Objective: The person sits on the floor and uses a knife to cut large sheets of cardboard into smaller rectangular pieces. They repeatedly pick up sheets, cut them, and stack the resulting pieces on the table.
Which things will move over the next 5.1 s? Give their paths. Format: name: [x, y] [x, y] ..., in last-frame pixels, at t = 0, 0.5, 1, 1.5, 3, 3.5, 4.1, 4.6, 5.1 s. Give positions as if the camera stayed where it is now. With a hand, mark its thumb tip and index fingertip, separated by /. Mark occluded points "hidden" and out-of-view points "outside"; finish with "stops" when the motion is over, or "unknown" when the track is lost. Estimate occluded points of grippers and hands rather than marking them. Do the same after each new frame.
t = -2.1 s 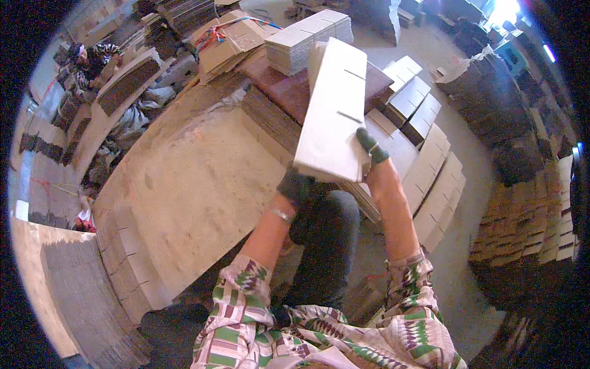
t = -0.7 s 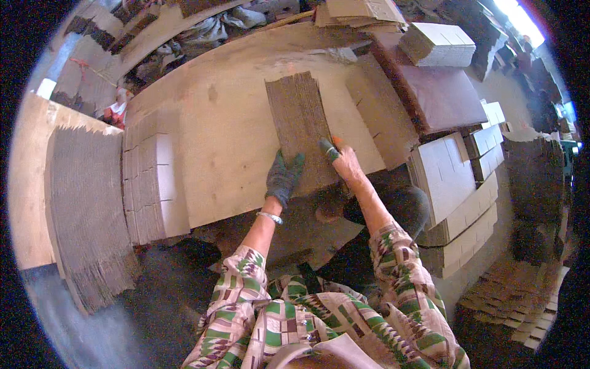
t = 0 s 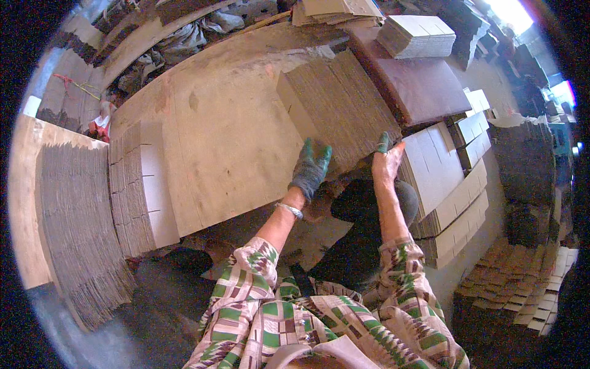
stack of short slotted cardboard strips: [318, 115] [356, 104] stops
long slotted cardboard strip: hidden hidden [185, 164] [203, 143] [287, 139] [291, 153] [294, 148] [296, 151] [298, 150]
long slotted cardboard strip: hidden hidden hidden hidden [195, 147] [251, 123] [256, 127] [259, 134] [261, 130]
short slotted cardboard strip: hidden hidden [342, 100] [320, 104] [241, 146] [236, 168] [234, 175] [275, 192] [286, 189]
left hand: [330, 149]/[310, 140] [310, 167]/[290, 151] [202, 198]/[174, 195] [215, 187]/[211, 183] [199, 184]/[195, 181] [242, 180]/[239, 173] [243, 177]/[243, 172] [248, 182]/[247, 179] [242, 181]/[232, 175]
right hand: [385, 132]/[403, 139] [355, 141]/[361, 117] [363, 108]/[364, 99] [343, 126]/[332, 100] [278, 161]/[259, 135] [282, 178]/[257, 156] [283, 180]/[257, 155] [275, 191]/[257, 169] [284, 186]/[268, 162]

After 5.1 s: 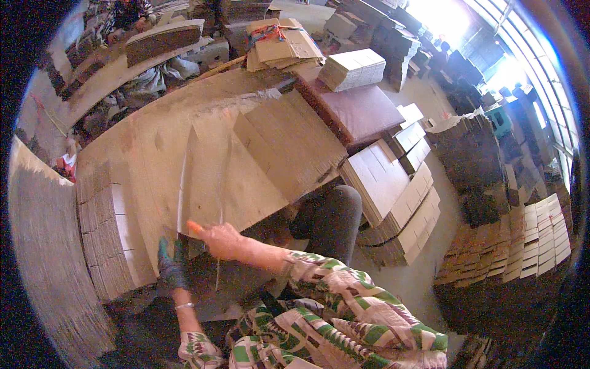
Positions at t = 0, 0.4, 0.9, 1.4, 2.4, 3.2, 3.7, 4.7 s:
long slotted cardboard strip: [221, 203] [211, 216] [207, 218] [204, 208] [217, 195] [211, 203] [192, 226] [192, 226]
long slotted cardboard strip: [186, 189] [182, 193] [181, 196] [175, 199] [183, 199] [169, 225] [176, 220] [179, 215]
short slotted cardboard strip: [208, 240] [207, 265] [207, 265] [209, 278] [196, 262] [180, 272] [170, 262] [170, 262]
short slotted cardboard strip: hidden hidden hidden [240, 139] [245, 157] [189, 185] [190, 186] [202, 194]
left hand: [175, 242]/[165, 238] [169, 223]/[164, 226] [172, 224]/[156, 213] [199, 212]/[182, 199] [213, 203]/[198, 194] [213, 209]/[212, 211] [181, 196]/[177, 197] [204, 233]/[184, 222]
right hand: [213, 242]/[193, 219] [215, 236]/[209, 229] [266, 175]/[270, 150] [257, 178]/[258, 166] [258, 193]/[250, 169] [225, 213]/[206, 187] [233, 216]/[212, 187] [291, 162]/[292, 152]

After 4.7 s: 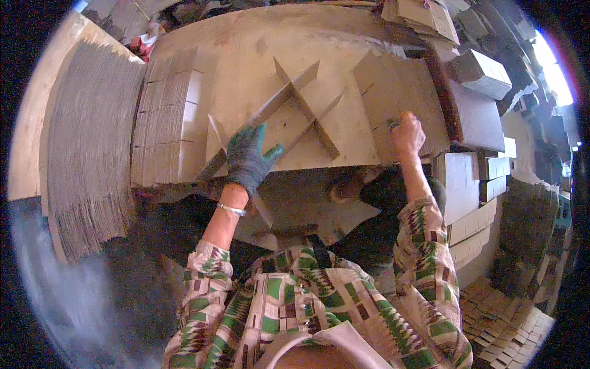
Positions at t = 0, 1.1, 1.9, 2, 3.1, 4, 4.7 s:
long slotted cardboard strip: [300, 137] [280, 141] [274, 126] [270, 124] hidden hidden hidden
long slotted cardboard strip: [261, 114] [261, 114] [283, 114] [282, 113] [137, 140] [111, 116] [111, 116]
short slotted cardboard strip: [373, 106] [271, 103] hidden hidden hidden hidden hidden
long slotted cardboard strip: hidden hidden hidden hidden [200, 122] [304, 75] [272, 83]
short slotted cardboard strip: hidden hidden hidden hidden [383, 101] [261, 68] [394, 66]
left hand: [278, 148]/[262, 126] [276, 155]/[275, 155] [289, 146]/[285, 139] [281, 144]/[277, 140] [164, 140]/[147, 134] [259, 126]/[257, 120] [250, 131]/[246, 124]
right hand: [398, 124]/[405, 116] [305, 154]/[293, 115] [284, 133]/[286, 122] [281, 131]/[281, 124] [354, 127]/[363, 104] [298, 116]/[295, 76] [400, 105]/[405, 90]

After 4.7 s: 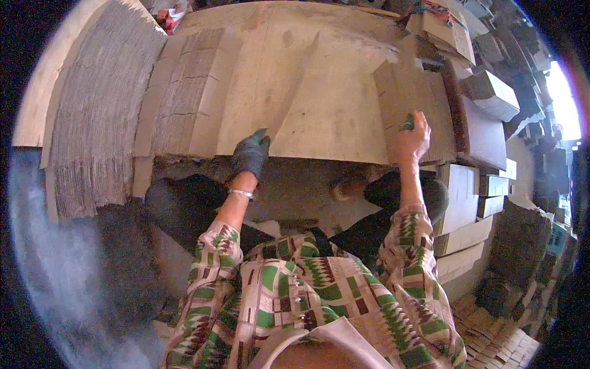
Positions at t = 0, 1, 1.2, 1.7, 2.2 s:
long slotted cardboard strip: [291, 94] [328, 122] [312, 125] [314, 109] [324, 134]
short slotted cardboard strip: [407, 88] [285, 99] [285, 102] [263, 87] [275, 120]
long slotted cardboard strip: hidden hidden [211, 88] [249, 79] [295, 88]
left hand: [269, 139]/[265, 131] [293, 138]/[283, 123] [221, 122]/[189, 101] [235, 119]/[233, 111] [268, 130]/[265, 125]
right hand: [409, 125]/[415, 111] [323, 141]/[311, 110] [321, 117]/[316, 85] [301, 128]/[286, 89] [300, 149]/[286, 118]

